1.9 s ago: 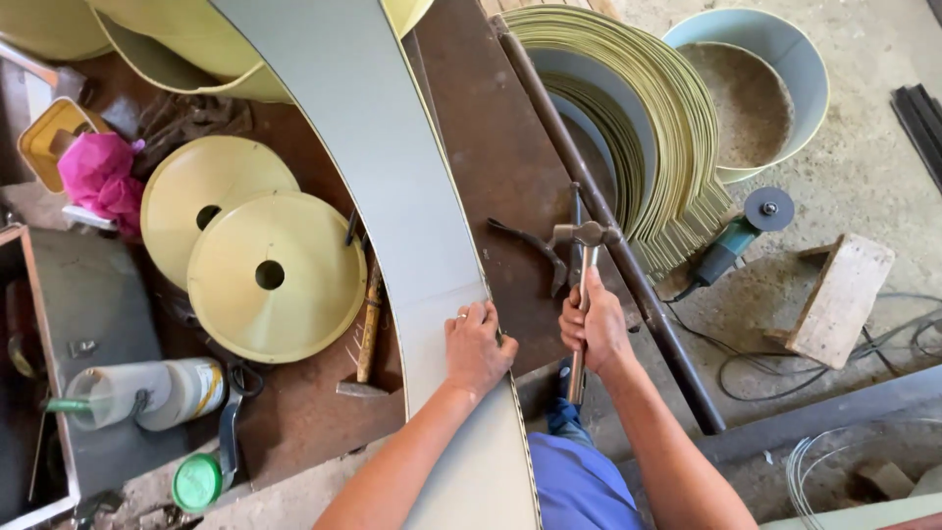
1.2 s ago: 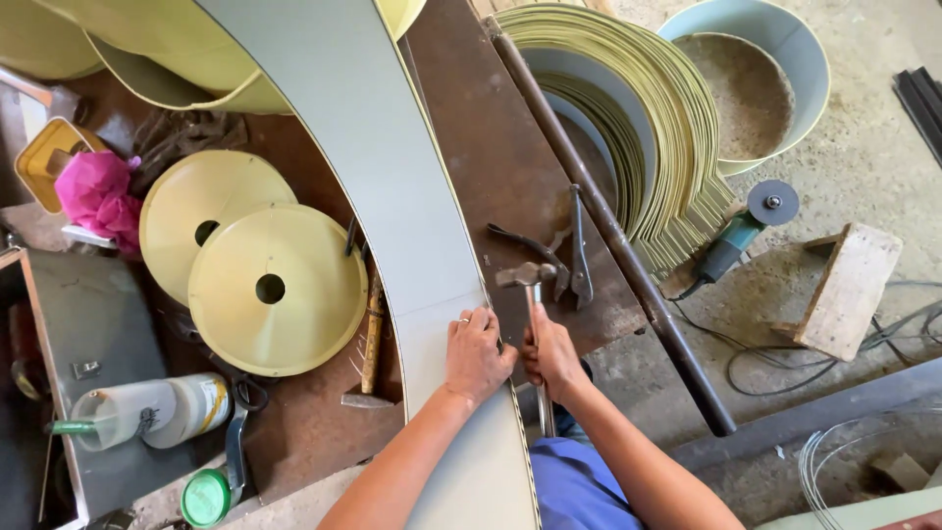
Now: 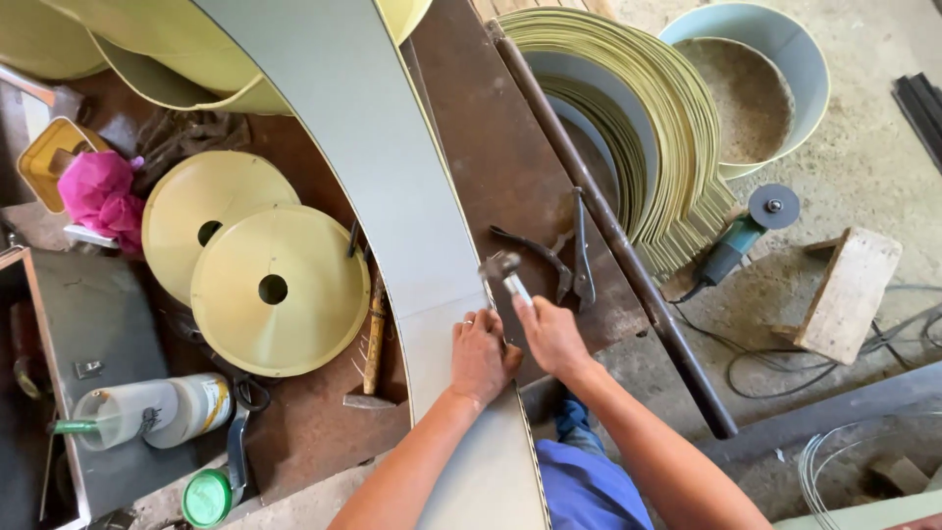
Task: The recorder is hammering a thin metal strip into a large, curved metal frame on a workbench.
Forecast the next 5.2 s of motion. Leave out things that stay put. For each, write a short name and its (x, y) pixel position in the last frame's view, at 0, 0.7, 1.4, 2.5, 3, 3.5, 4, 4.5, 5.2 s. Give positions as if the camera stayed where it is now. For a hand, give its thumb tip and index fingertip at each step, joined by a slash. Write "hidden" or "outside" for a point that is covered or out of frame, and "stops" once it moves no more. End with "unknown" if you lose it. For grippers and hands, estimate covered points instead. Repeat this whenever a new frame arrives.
metal-handled ball-peen hammer: (517, 289) (515, 284) (509, 293) (570, 259) (542, 270) (518, 280) (552, 275) (512, 279) (578, 259)
left hand: (509, 346)/(500, 328) (513, 347)/(500, 326) (506, 342)/(491, 316) (508, 348)/(488, 313) (514, 348)/(497, 317) (510, 353)/(499, 323) (505, 341)/(491, 310) (508, 345)/(495, 315) (506, 346)/(489, 309)
right hand: (521, 295)/(532, 317) (518, 297)/(523, 320) (513, 297)/(527, 319) (570, 265)/(559, 297) (529, 294)/(533, 315) (516, 289)/(530, 307) (552, 279)/(544, 315) (515, 292)/(528, 314) (576, 277)/(563, 309)

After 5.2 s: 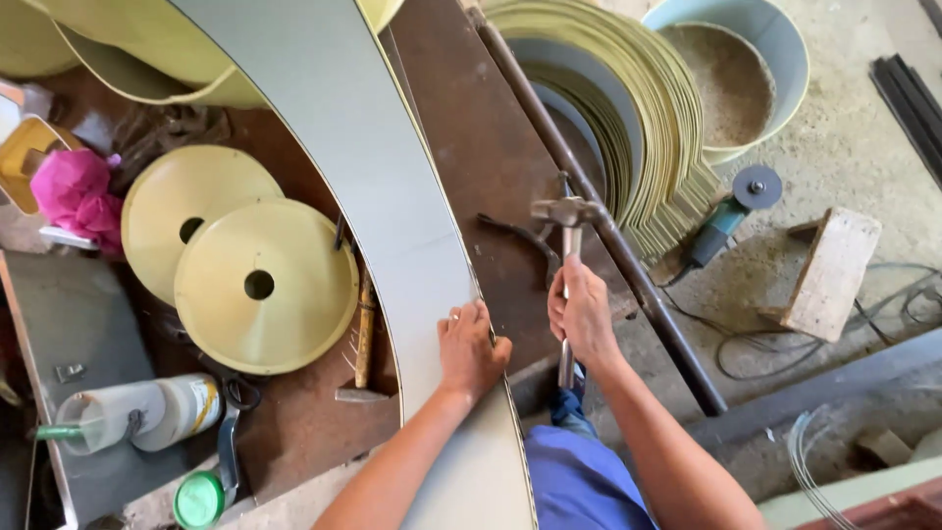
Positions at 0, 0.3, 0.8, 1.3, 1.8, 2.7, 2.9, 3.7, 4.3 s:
metal-handled ball-peen hammer: (570, 247) (518, 266) (502, 275) (520, 266) (507, 286) (544, 272) (520, 277) (498, 274) (571, 253)
right hand: (568, 265)/(555, 298) (518, 279)/(525, 306) (504, 285)/(519, 301) (514, 282)/(524, 304) (523, 289)/(521, 320) (544, 281)/(531, 309) (522, 292)/(523, 320) (503, 287)/(516, 305) (573, 263)/(558, 297)

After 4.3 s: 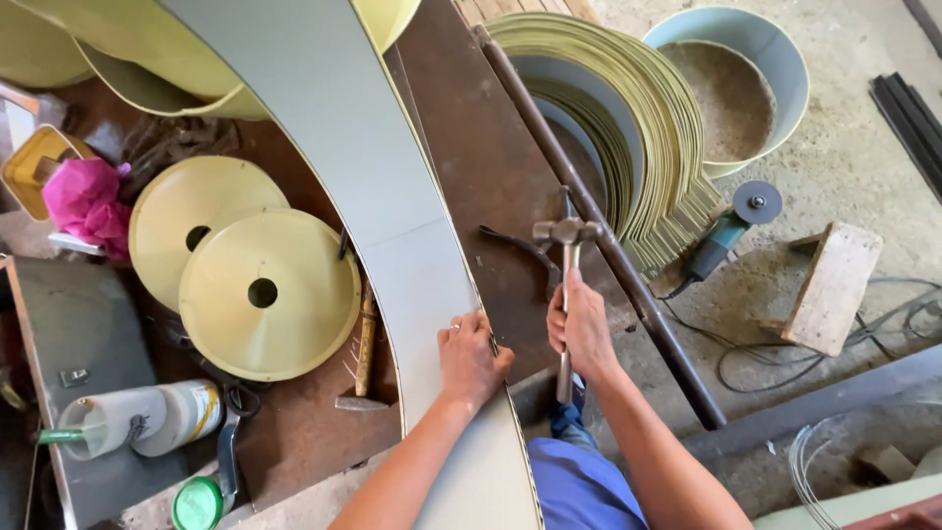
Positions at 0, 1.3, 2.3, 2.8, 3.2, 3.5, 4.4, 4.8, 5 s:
metal-handled ball-peen hammer: (570, 264) (521, 275) (519, 272) (515, 284) (511, 294) (508, 293) (526, 329) (535, 321) (574, 270)
right hand: (572, 273)/(557, 306) (523, 284)/(527, 310) (513, 287)/(519, 306) (518, 294)/(528, 316) (512, 302)/(524, 325) (510, 302)/(523, 320) (526, 346)/(529, 350) (540, 340)/(545, 358) (575, 294)/(558, 325)

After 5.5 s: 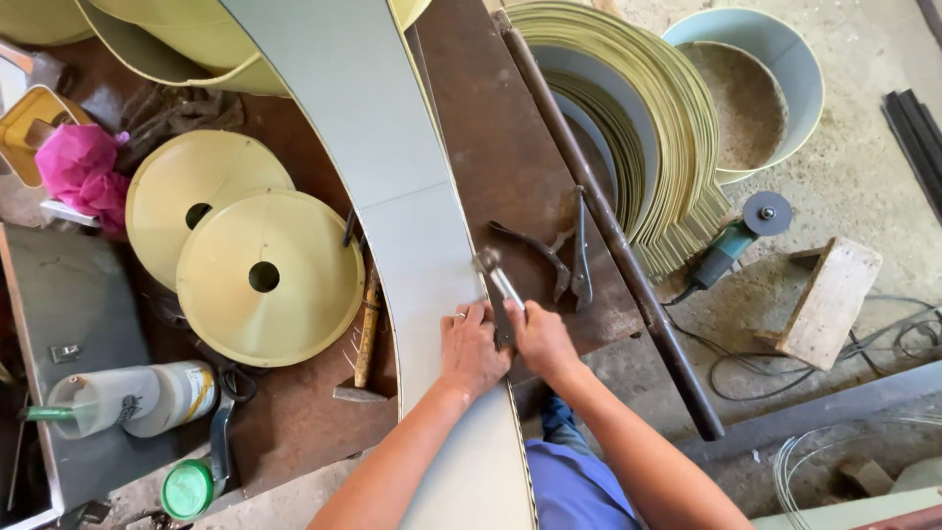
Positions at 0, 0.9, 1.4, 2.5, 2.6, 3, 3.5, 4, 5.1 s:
metal-handled ball-peen hammer: (503, 284) (515, 280) (535, 276) (516, 297) (529, 309) (569, 273) (532, 280) (509, 282) (528, 272)
left hand: (509, 347)/(490, 304) (512, 347)/(491, 303) (510, 346)/(493, 307) (504, 346)/(492, 311) (510, 375)/(484, 315) (504, 356)/(490, 322) (506, 354)/(491, 318) (507, 355)/(500, 321) (504, 337)/(486, 297)
right hand: (520, 296)/(527, 319) (522, 303)/(529, 325) (547, 297)/(539, 335) (527, 321)/(532, 344) (534, 326)/(535, 343) (575, 289)/(558, 314) (526, 299)/(527, 322) (513, 293)/(518, 320) (523, 292)/(526, 317)

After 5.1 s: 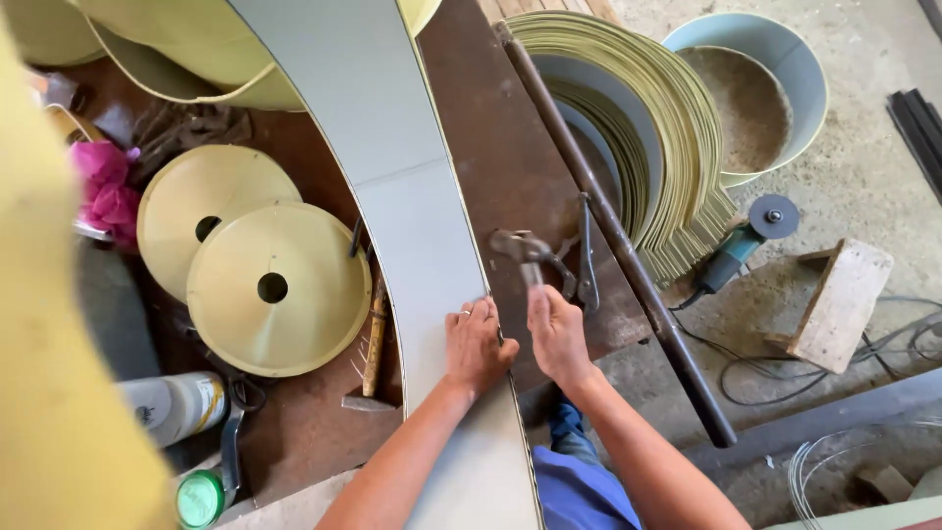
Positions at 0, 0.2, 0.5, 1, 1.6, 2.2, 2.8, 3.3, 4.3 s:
metal-handled ball-peen hammer: (531, 275) (512, 292) (536, 292) (536, 276) (514, 276) (535, 294) (519, 276) (512, 277) (545, 269)
large curved grey sheet-metal frame: (424, 247) (419, 253) (413, 251) (418, 245) (418, 243) (417, 234) (415, 224) (416, 228) (422, 250)
left hand: (508, 340)/(490, 300) (508, 344)/(498, 308) (505, 360)/(489, 323) (505, 358)/(492, 327) (505, 351)/(494, 320) (508, 340)/(486, 299) (511, 333)/(499, 304) (507, 339)/(496, 304) (503, 343)/(493, 317)
right hand: (527, 296)/(530, 321) (521, 301)/(527, 321) (543, 298)/(540, 331) (539, 298)/(536, 327) (518, 285)/(528, 310) (533, 305)/(539, 312) (521, 286)/(519, 308) (513, 290)/(516, 306) (542, 277)/(540, 303)

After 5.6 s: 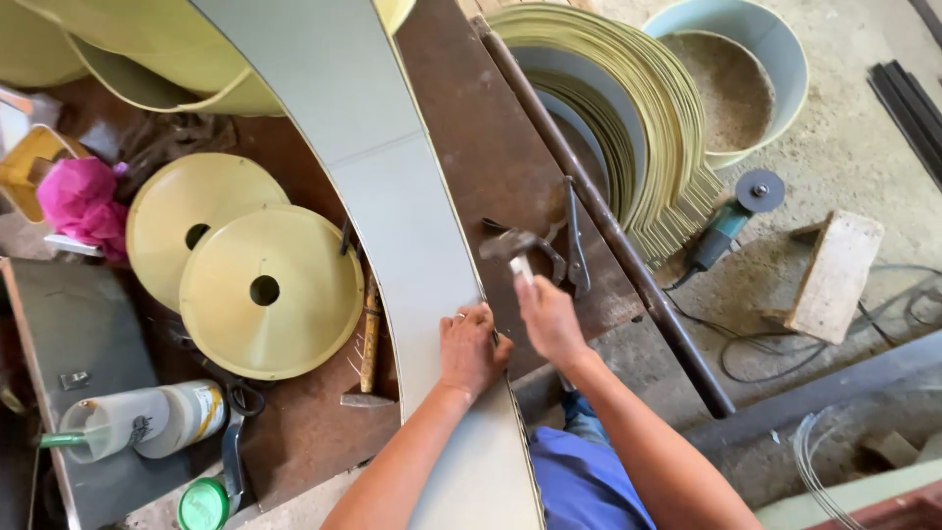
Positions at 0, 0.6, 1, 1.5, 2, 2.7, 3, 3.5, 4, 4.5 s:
metal-handled ball-peen hammer: (521, 269) (500, 289) (516, 267) (496, 278) (527, 284) (511, 284) (496, 278) (559, 259) (498, 284) (531, 285)
left hand: (506, 345)/(496, 322) (504, 339)/(495, 330) (503, 347)/(493, 333) (506, 349)/(497, 335) (512, 376)/(495, 340) (502, 336)/(496, 324) (501, 334)/(491, 327) (498, 334)/(491, 322) (498, 334)/(488, 322) (513, 365)/(483, 315)
right hand: (527, 281)/(529, 303) (506, 298)/(522, 313) (514, 283)/(525, 304) (501, 286)/(515, 302) (523, 290)/(535, 314) (515, 288)/(523, 310) (501, 287)/(518, 303) (550, 270)/(539, 300) (502, 292)/(518, 307) (531, 289)/(535, 313)

